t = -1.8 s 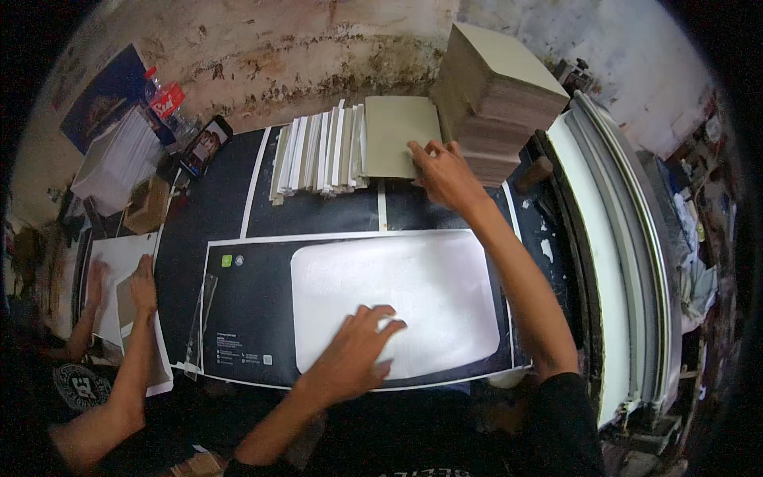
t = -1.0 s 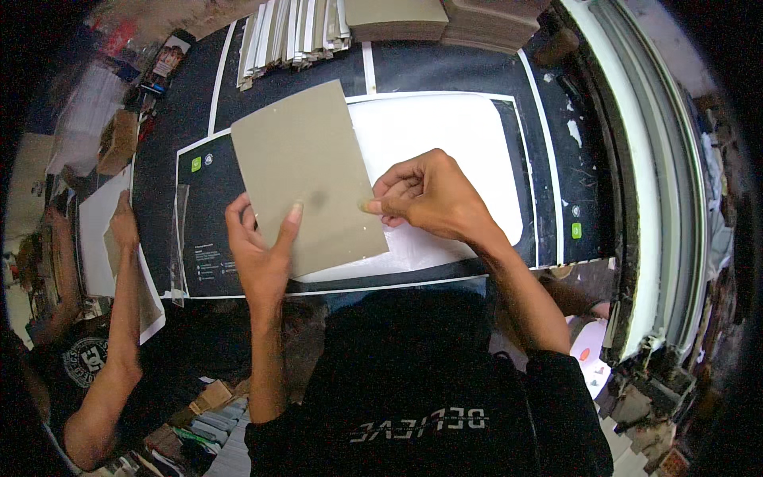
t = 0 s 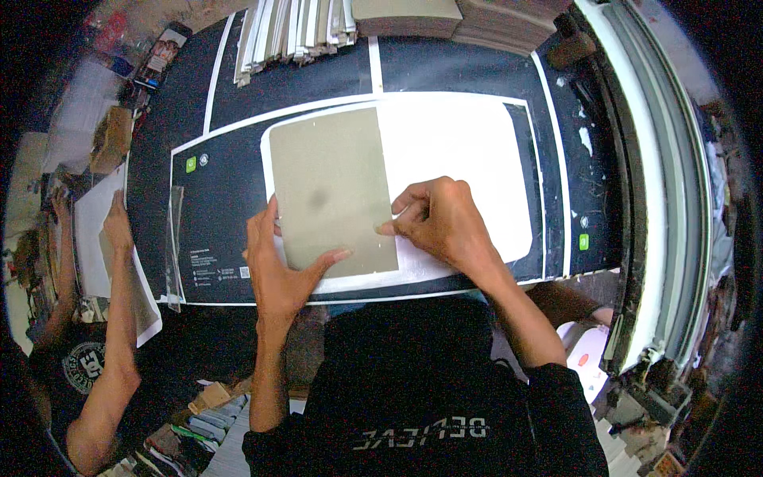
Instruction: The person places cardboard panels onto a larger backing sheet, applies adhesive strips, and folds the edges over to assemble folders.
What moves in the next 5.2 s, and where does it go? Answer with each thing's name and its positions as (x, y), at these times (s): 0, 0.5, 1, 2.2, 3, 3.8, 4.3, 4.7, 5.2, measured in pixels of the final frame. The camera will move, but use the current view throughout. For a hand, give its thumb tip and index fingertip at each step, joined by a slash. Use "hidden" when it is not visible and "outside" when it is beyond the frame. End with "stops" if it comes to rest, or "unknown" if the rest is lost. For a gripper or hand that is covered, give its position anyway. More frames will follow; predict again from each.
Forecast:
grey-brown cardboard panel: (333, 192) (333, 193) (332, 197) (333, 193) (329, 207) (323, 207) stops
grey-brown cardboard panel: (405, 8) (405, 8) (405, 8) (405, 8) outside (454, 177) (453, 185) stops
left hand: (343, 258)/(276, 195) (344, 260)/(276, 195) (378, 184)/(364, 134) (372, 180)/(367, 133) (376, 191)/(360, 142) (408, 223)/(391, 169) (417, 260)/(398, 187) (418, 261)/(397, 189) (416, 264)/(397, 166)
right hand: (393, 226)/(402, 212) (393, 227)/(400, 213) (390, 228)/(401, 210) (395, 227)/(402, 206) (429, 23)/(412, 6) (504, 215)/(516, 199) (501, 217)/(516, 203) stops

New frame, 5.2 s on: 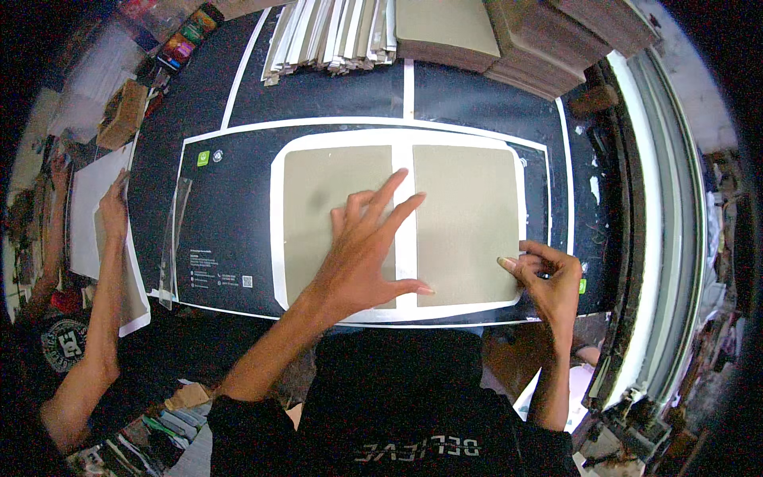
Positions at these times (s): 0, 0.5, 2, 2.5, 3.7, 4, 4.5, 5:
narrow spine strip: hidden hidden hidden (272, 40) (464, 213) (410, 236) (406, 235) (404, 229)
left hand: (423, 295)/(418, 196) (422, 299)/(430, 181) (417, 286)/(432, 184) (278, 66)/(271, 77) (389, 211)/(391, 187) (377, 206)/(378, 171) (392, 259)/(423, 240) (396, 218)/(397, 159)
right hand: (508, 262)/(521, 250) (507, 264)/(520, 252) (467, 297)/(497, 201) (462, 293)/(498, 203) (458, 261)/(454, 262) (421, 278)/(415, 275) (415, 310)/(408, 307) (411, 297)/(409, 301)

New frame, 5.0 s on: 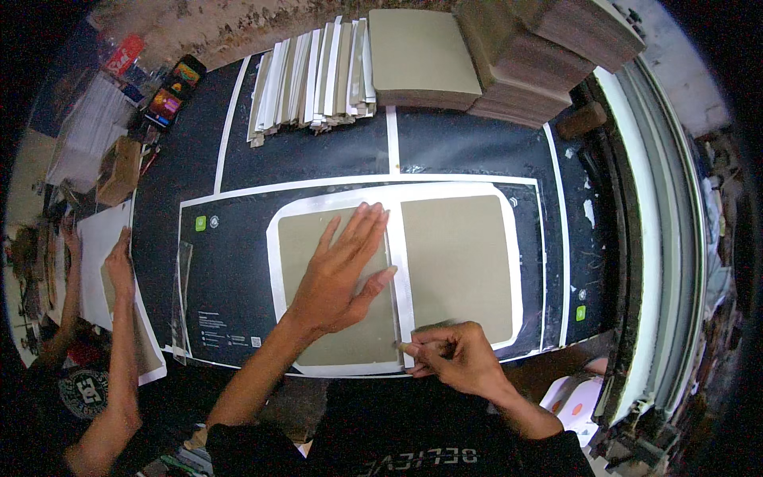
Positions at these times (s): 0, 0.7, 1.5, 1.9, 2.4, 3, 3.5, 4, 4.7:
left hand: (391, 274)/(386, 217) (404, 289)/(396, 226) (402, 296)/(397, 223) (400, 298)/(400, 222) (396, 298)/(397, 222) (407, 303)/(416, 240) (404, 297)/(405, 229) unknown
right hand: (411, 346)/(410, 349) (408, 345)/(407, 347) (417, 335)/(429, 332) (416, 336)/(426, 330) (418, 336)/(426, 330) (405, 346)/(422, 325) (406, 346)/(425, 327) (407, 347)/(425, 328) (487, 436)/(491, 404)

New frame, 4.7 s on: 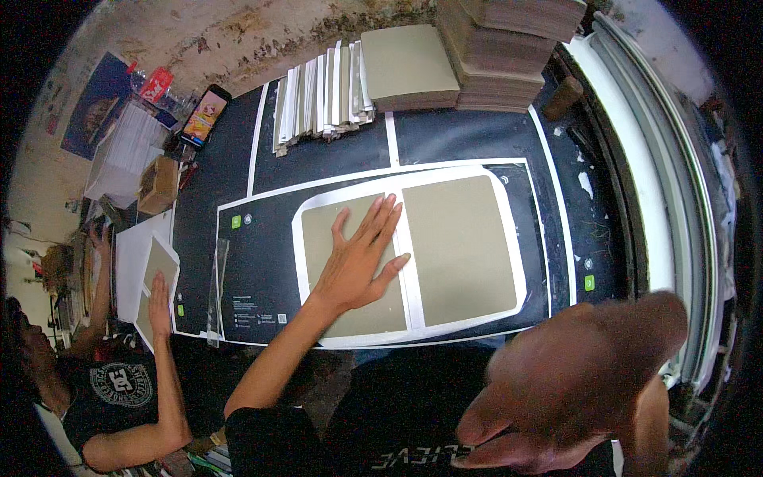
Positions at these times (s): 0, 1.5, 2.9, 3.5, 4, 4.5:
left hand: (401, 260)/(397, 208) (476, 190)/(480, 170) (472, 235)/(472, 181) (467, 185)/(475, 152) (481, 179)/(497, 145) (476, 186)/(488, 152)
right hand: (448, 347)/(437, 300) (490, 186)/(487, 176) (496, 178)/(494, 170) (491, 183)/(490, 176) stops

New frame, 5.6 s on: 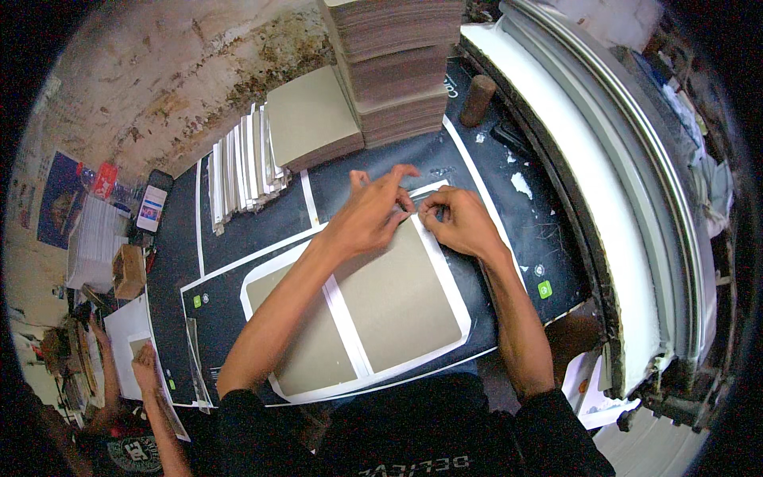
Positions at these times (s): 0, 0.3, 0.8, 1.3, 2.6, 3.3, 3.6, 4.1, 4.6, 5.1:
left hand: (403, 217)/(416, 175) (400, 218)/(410, 176) (402, 270)/(401, 220) (411, 322)/(384, 233) (180, 195)/(155, 194) (185, 193)/(157, 189) (185, 194)/(158, 190) (184, 195)/(156, 191) (169, 208)/(139, 210) (266, 287)/(241, 264)
right hand: (425, 215)/(426, 207) (425, 215)/(428, 209) (428, 205)/(435, 148) (405, 255)/(408, 178) (439, 214)/(453, 163) (438, 215)/(454, 165) (444, 214)/(456, 165) (439, 214)/(454, 165) (439, 212)/(454, 165) (447, 191)/(453, 174)

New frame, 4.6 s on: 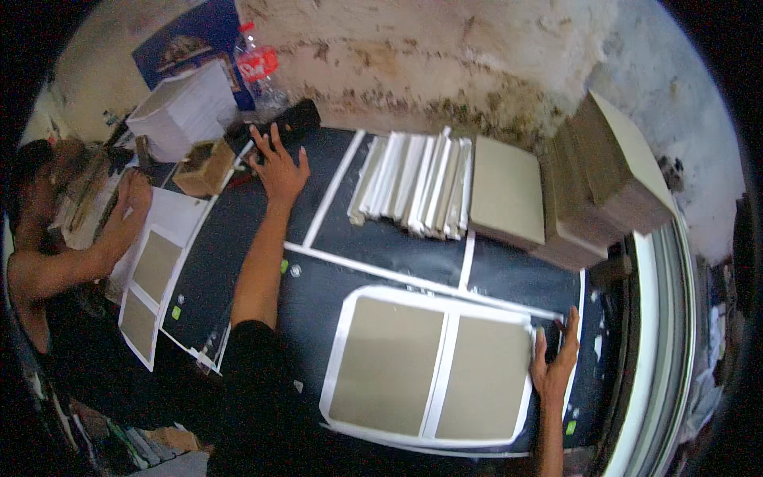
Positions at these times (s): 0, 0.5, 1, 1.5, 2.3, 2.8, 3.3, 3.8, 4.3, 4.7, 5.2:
left hand: (298, 146)/(271, 123) (370, 304)/(359, 267) (374, 318)/(360, 257) (366, 305)/(356, 253) (356, 298)/(347, 250) (357, 294)/(348, 247) (354, 289)/(339, 248) (356, 291)/(340, 252) (356, 288)/(341, 251) (352, 300)/(332, 246) (357, 301)/(337, 249)
right hand: (542, 335)/(575, 309) (558, 323)/(565, 311) (405, 300)/(402, 273) (382, 293)/(373, 278) (382, 298)/(369, 280) (377, 297)/(370, 283) (373, 304)/(370, 289) (374, 303)/(369, 292) (375, 303)/(370, 292) (379, 314)/(368, 294) (380, 301)/(370, 280)

